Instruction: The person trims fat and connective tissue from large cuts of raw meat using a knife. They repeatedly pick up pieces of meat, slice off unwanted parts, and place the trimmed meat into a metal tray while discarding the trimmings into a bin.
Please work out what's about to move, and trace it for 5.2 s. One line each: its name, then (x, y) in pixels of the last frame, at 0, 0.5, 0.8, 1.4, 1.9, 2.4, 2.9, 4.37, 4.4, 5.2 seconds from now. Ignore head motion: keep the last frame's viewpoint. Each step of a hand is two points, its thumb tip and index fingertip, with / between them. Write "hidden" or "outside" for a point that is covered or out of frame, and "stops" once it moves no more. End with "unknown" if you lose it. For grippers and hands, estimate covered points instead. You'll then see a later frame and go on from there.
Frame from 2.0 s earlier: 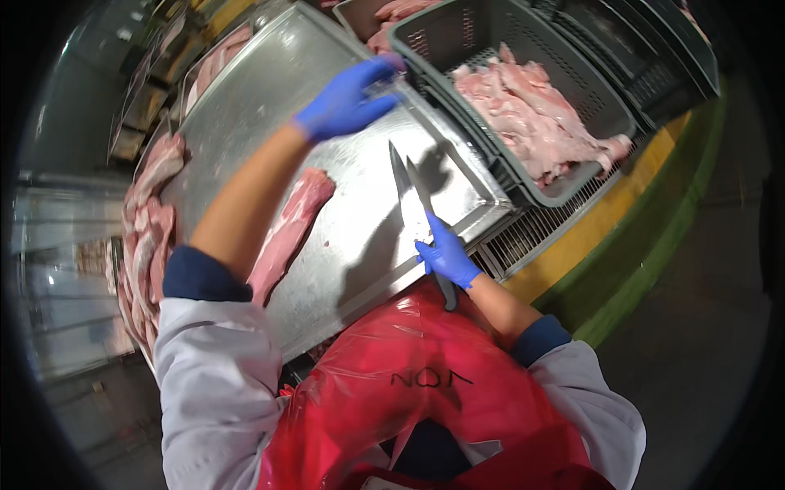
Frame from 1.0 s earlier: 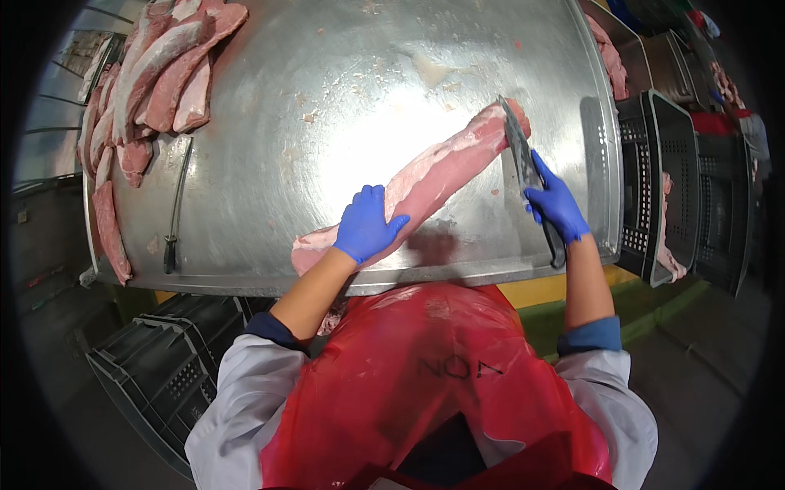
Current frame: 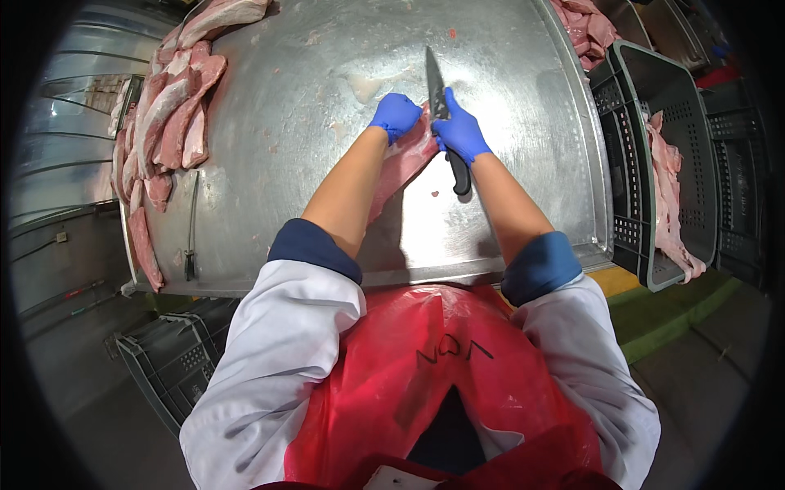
black-handled butcher knife: (444, 120) (436, 163) (433, 165) (458, 214) (409, 209) (379, 212) (371, 240) (515, 269) (523, 278) (452, 130)
long lean pork loin: (399, 169) (389, 172) (382, 178) (367, 197) (367, 197) (367, 197) (367, 197) (367, 197) (367, 197) (402, 178)
long strip of pork fat: hidden hidden hidden (349, 157) (357, 175) (349, 184) (326, 195) (726, 197) (715, 203) hidden
left hand: (420, 111)/(411, 118) (404, 106)/(399, 112) (408, 96)/(405, 102) (331, 132)/(320, 114) (361, 157)/(366, 152) (353, 145)/(358, 141) (292, 142)/(296, 137) (588, 132)/(576, 70) (514, 142)/(506, 78) (366, 260)/(326, 226)
right hand: (439, 125)/(451, 88) (436, 170)/(433, 132) (426, 161)/(419, 123) (465, 237)/(458, 188) (402, 211)/(398, 172) (374, 213)/(369, 172) (374, 251)/(363, 209) (512, 297)/(521, 248) (521, 302)/(531, 252) (448, 142)/(451, 102)

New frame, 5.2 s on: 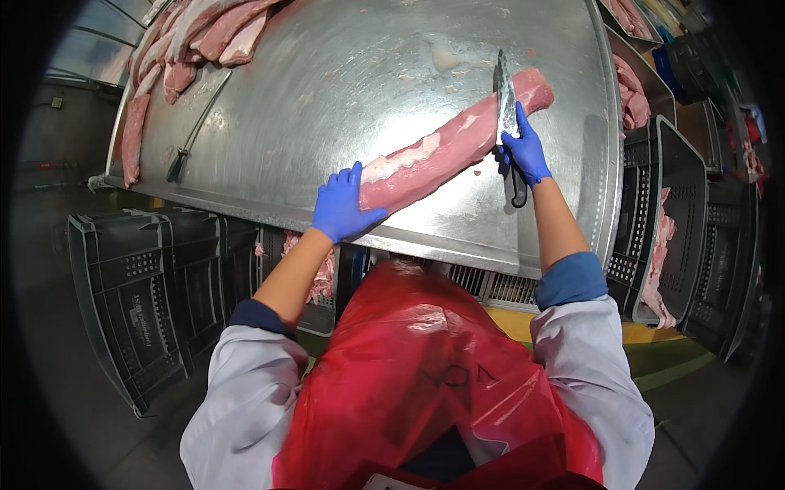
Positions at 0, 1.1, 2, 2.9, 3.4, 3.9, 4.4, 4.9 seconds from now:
black-handled butcher knife: (508, 129) (449, 186) (439, 215) (401, 222) (374, 237) (403, 201) (469, 151) (445, 120)
long lean pork loin: (448, 149) (445, 168) (445, 168) (445, 168) (445, 168) (445, 168) (439, 164) (438, 129)
short fatty trimming: hidden hidden (412, 165) (392, 161) (326, 166) (222, 256) hidden hidden
left hand: (383, 211)/(356, 163) (320, 169)/(310, 147) (419, 160)/(411, 163) (415, 134)/(416, 138) (325, 139)/(332, 140) (208, 249)/(208, 240) (411, 169)/(406, 168) (414, 150)/(414, 155)
right hand: (502, 136)/(516, 106) (446, 198)/(460, 163) (440, 230)/(447, 186) (398, 215)/(417, 175) (373, 235)/(380, 191) (400, 216)/(417, 173) (461, 160)/(488, 132) (441, 128)/(452, 89)

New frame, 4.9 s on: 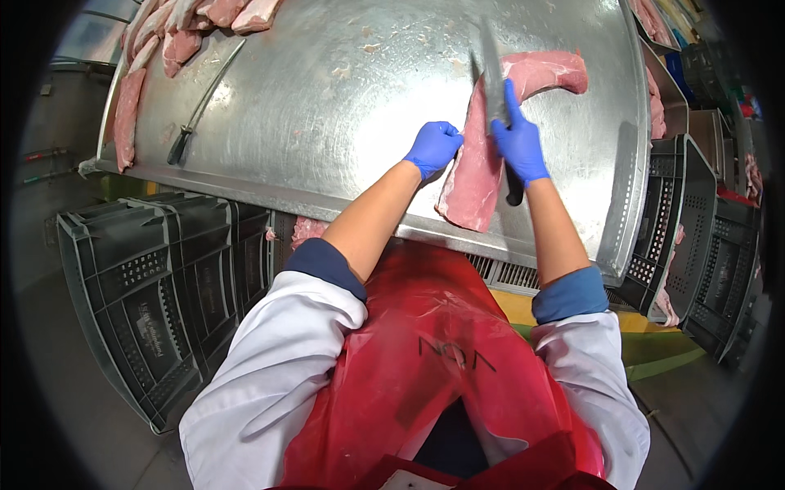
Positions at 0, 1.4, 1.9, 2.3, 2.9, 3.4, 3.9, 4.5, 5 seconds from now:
black-handled butcher knife: (500, 113) (415, 223) (518, 127) (573, 164) (515, 190) (545, 90) (582, 108) (547, 146) (536, 199)
long lean pork loin: (487, 120) (486, 116) (486, 116) (493, 105) (482, 108) (482, 108) (522, 141) (509, 143) (511, 133)
left hand: (462, 139)/(461, 144) (293, 261)/(297, 248) (296, 244)/(286, 232) (511, 91)/(492, 77) (467, 63)/(463, 69) (359, 167)/(341, 165) (536, 110)/(533, 111) (539, 101)/(533, 102) (549, 92)/(545, 102)
right hand: (495, 121)/(509, 82) (432, 232)/(422, 188) (519, 134)/(525, 101) (573, 180)/(582, 143) (522, 206)/(511, 163) (542, 88)/(551, 66) (577, 118)/(589, 89) (546, 150)/(552, 118) (536, 195)/(541, 159)

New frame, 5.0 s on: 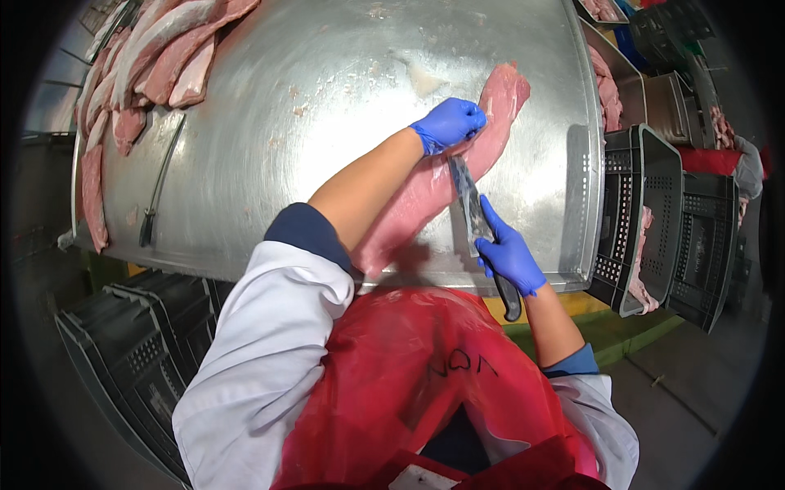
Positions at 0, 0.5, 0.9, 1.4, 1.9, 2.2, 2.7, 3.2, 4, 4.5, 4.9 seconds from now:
black-handled butcher knife: (481, 235) (478, 218) (462, 185) (535, 270) (540, 218) (479, 140) (536, 244) (549, 275) (479, 199) (473, 192) (481, 196)
long lean pork loin: (448, 174) (448, 174) (445, 181) (487, 133) (481, 129) (473, 143) (514, 152) (598, 135) hidden hidden hidden
fat-covered pork loin: (153, 37) (153, 37) (153, 37) (153, 37) (153, 37) (153, 37) (153, 37) (153, 37) (147, 36) (161, 27) (296, 83)
thin meat sliver: (466, 141) (274, 296) hidden hidden hidden hidden hidden hidden hidden hidden hidden
half pork loin: hidden hidden hidden (395, 180) (630, 70) hidden hidden hidden hidden hidden hidden
short pork loin chunk: hidden hidden hidden hidden hidden (452, 163) (571, 35) hidden hidden hidden hidden
left hand: (482, 121)/(479, 132) (268, 314)/(269, 320) (415, 214)/(392, 175) (403, 141)/(402, 137) (454, 190)/(436, 153) (449, 191)/(430, 161) (553, 72)/(516, 33) (571, 115)/(564, 100) (182, 49)/(165, 28) (203, 34)/(202, 12) (333, 147)/(345, 128)
right hand: (480, 233)/(482, 192) (485, 235)/(477, 190) (469, 194)/(461, 158) (536, 288)/(547, 256) (538, 229)/(551, 193) (486, 159)/(480, 125) (534, 264)/(548, 229) (538, 286)/(559, 257) (478, 223)/(492, 186) (467, 220)/(483, 184) (477, 221)/(499, 187)

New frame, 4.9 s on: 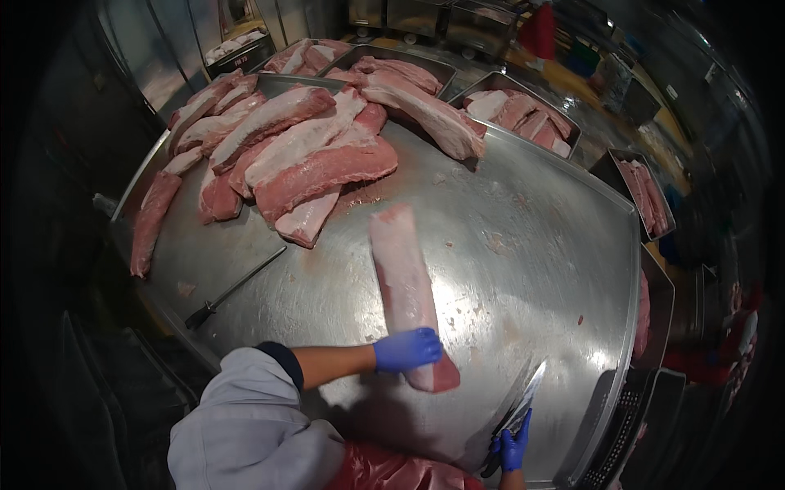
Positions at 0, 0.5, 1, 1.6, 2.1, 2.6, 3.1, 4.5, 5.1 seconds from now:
black-handled butcher knife: (513, 419) (552, 438) (555, 436) (565, 347) (561, 342) (531, 395) (489, 452) (577, 401) (569, 403)
fat-covered pork loin: (408, 294) (495, 375) (497, 353) (499, 367) (499, 367) (499, 367) (499, 367) (492, 400) (504, 412)
left hand: (419, 363)/(433, 351) (490, 382)/(506, 343) (508, 357)/(509, 329) (531, 365)/(541, 327) (533, 368)/(550, 334) (533, 361)/(545, 327) (534, 362)/(542, 327) (548, 356)/(537, 347) (558, 357)/(552, 356)
right hand: (503, 437)/(528, 413) (540, 448)/(564, 432) (545, 449)/(568, 429) (564, 348)/(581, 329) (556, 348)/(570, 325) (535, 385)/(551, 358) (485, 459)/(511, 432) (569, 414)/(590, 390) (569, 404)/(570, 376)

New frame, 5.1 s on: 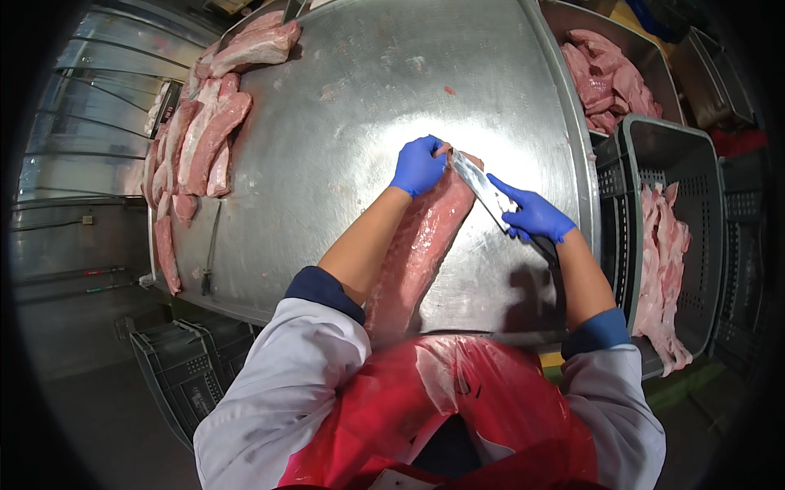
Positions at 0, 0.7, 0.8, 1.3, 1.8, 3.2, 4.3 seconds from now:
black-handled butcher knife: (503, 208) (493, 221) (462, 212) (453, 202) (441, 247) (326, 333) (342, 234)
fat-covered pork loin: (423, 243) (413, 246) (413, 246) (415, 245) (415, 245) (415, 245) (375, 239)
long pink meat strip: hidden (416, 153) (424, 155) (392, 207) (391, 216) (179, 352) hidden
left hand: (445, 154)/(439, 155) (421, 148)/(422, 142) (420, 145)/(421, 138) (391, 214)/(392, 199) (385, 203)/(387, 196) (145, 360)/(133, 351) (324, 255)/(326, 259)
right hand: (501, 209)/(483, 171) (500, 224)/(465, 195) (473, 215)/(441, 189) (459, 215)/(446, 173) (429, 245)/(409, 215) (343, 341)/(318, 322) (353, 243)/(326, 215)

